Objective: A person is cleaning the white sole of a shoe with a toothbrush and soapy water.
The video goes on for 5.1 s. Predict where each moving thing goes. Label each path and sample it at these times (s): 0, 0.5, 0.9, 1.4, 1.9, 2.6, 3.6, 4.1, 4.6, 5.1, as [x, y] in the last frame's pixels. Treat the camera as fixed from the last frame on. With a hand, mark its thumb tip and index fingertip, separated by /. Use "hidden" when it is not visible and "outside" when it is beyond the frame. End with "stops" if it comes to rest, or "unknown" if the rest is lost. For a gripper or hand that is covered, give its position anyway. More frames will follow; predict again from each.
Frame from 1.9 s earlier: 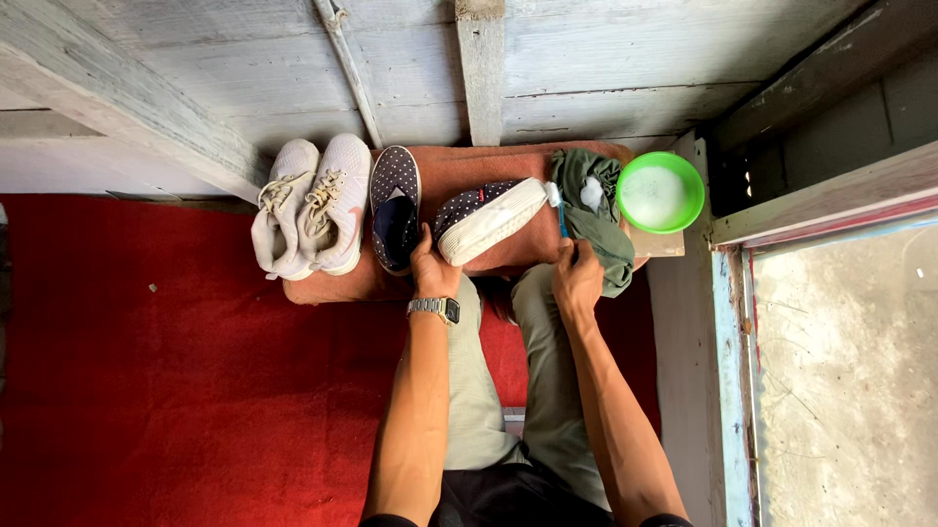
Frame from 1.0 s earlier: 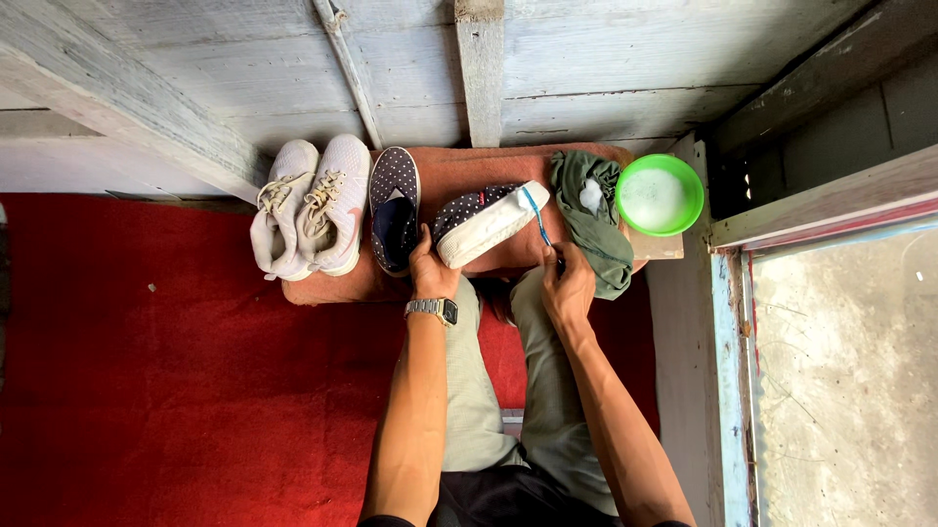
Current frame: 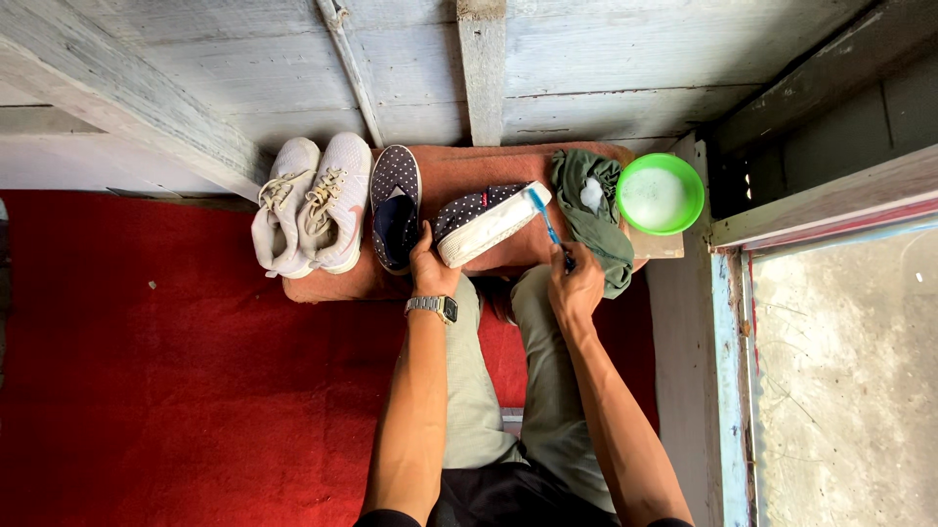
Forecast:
blue toothbrush: [550, 227] [532, 236] [541, 231] [542, 227] [551, 228] [525, 239] [537, 239] [549, 232] [562, 229] [554, 225]
right hand: [553, 247]/[560, 247] [540, 252]/[547, 252] [550, 249]/[558, 250] [555, 245]/[563, 245] [561, 246]/[568, 247] [538, 260]/[542, 256] [548, 254]/[555, 253] [556, 250]/[562, 249] [572, 247]/[572, 248] [563, 241]/[565, 240]

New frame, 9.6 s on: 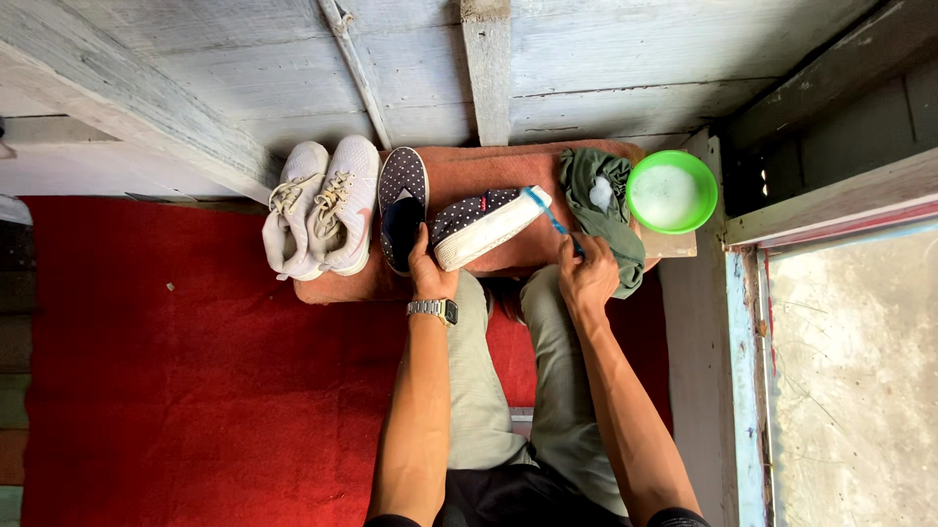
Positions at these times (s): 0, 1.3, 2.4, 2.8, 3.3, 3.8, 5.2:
blue toothbrush: [554, 221] [564, 220] [563, 223] [565, 222] [558, 223] [548, 229] [545, 247]
right hand: [568, 239]/[569, 237] [573, 238]/[575, 239] [575, 243]/[575, 242] [575, 241]/[574, 242] [570, 241]/[570, 240] [562, 245]/[563, 244] [555, 264]/[560, 262]

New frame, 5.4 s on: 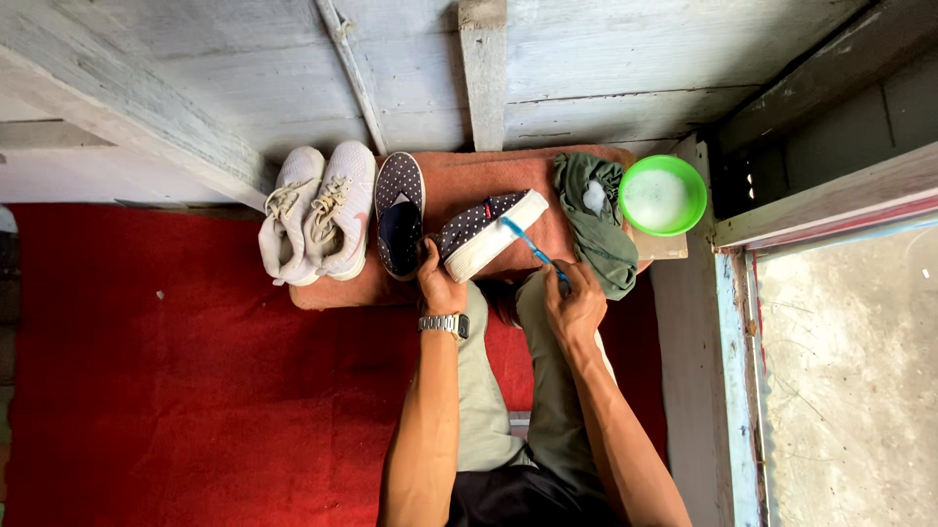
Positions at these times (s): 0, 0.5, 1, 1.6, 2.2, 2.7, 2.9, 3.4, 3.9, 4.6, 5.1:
blue toothbrush: [533, 247] [542, 245] [508, 255] [491, 268] [508, 258] [482, 272] [506, 258] [488, 269] [518, 250] [510, 253] [542, 238]
right hand: [549, 266]/[553, 266] [553, 262]/[556, 260] [526, 273]/[532, 275] [516, 286]/[520, 291] [526, 281]/[531, 283] [509, 291]/[510, 290] [526, 282]/[530, 280] [510, 289]/[511, 291] [533, 271]/[540, 274] [527, 273]/[532, 272] [553, 256]/[558, 260]

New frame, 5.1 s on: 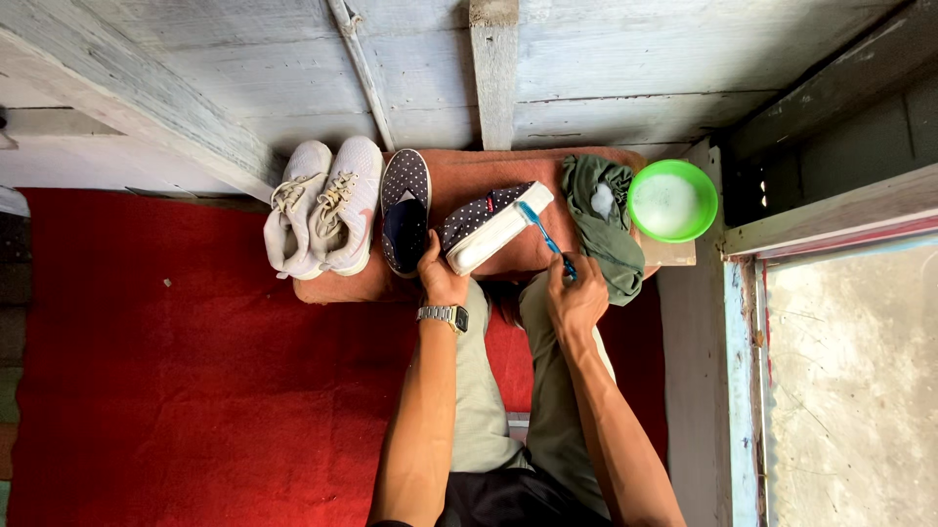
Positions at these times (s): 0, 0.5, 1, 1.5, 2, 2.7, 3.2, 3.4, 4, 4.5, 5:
blue toothbrush: [547, 237] [530, 239] [544, 236] [546, 237] [519, 249] [521, 253] [509, 256] [533, 247] [499, 264] [527, 249] [525, 251]
right hand: [557, 256]/[563, 260] [544, 260]/[548, 261] [556, 257]/[559, 257] [556, 257]/[561, 258] [535, 269]/[539, 270] [534, 274]/[539, 272] [526, 274]/[531, 275] [547, 267]/[550, 268] [519, 281]/[526, 285] [541, 273]/[547, 272] [542, 273]/[546, 275]

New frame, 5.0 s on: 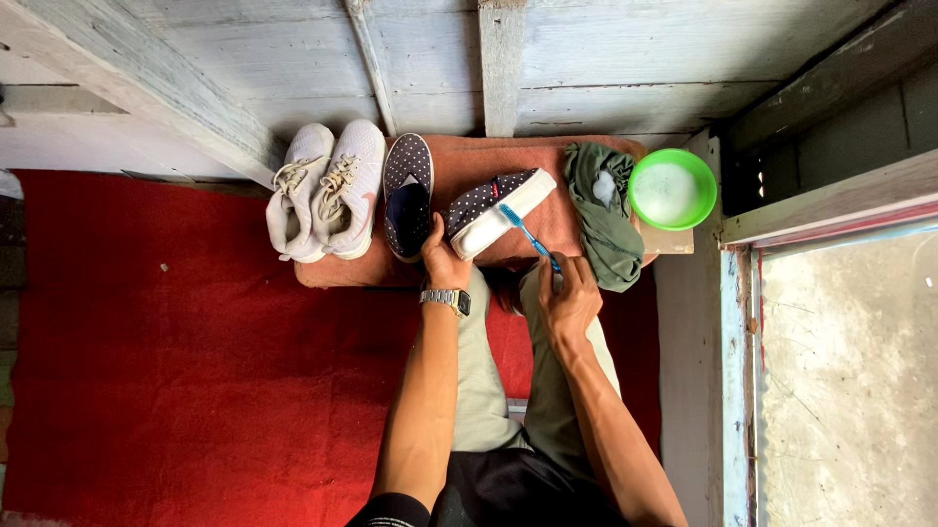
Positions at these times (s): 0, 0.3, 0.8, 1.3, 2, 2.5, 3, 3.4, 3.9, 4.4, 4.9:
blue toothbrush: [529, 236] [480, 267] [492, 258] [484, 263] [514, 242] [515, 243] [527, 232] [528, 229] [537, 224] [558, 217] [539, 223]
right hand: [546, 258]/[550, 259] [507, 291]/[508, 288] [513, 283]/[517, 280] [505, 287]/[509, 286] [527, 264]/[534, 264] [529, 264]/[535, 264] [537, 250]/[541, 250] [542, 248]/[546, 246] [551, 241]/[554, 241] [567, 240]/[572, 240] [555, 244]/[561, 245]

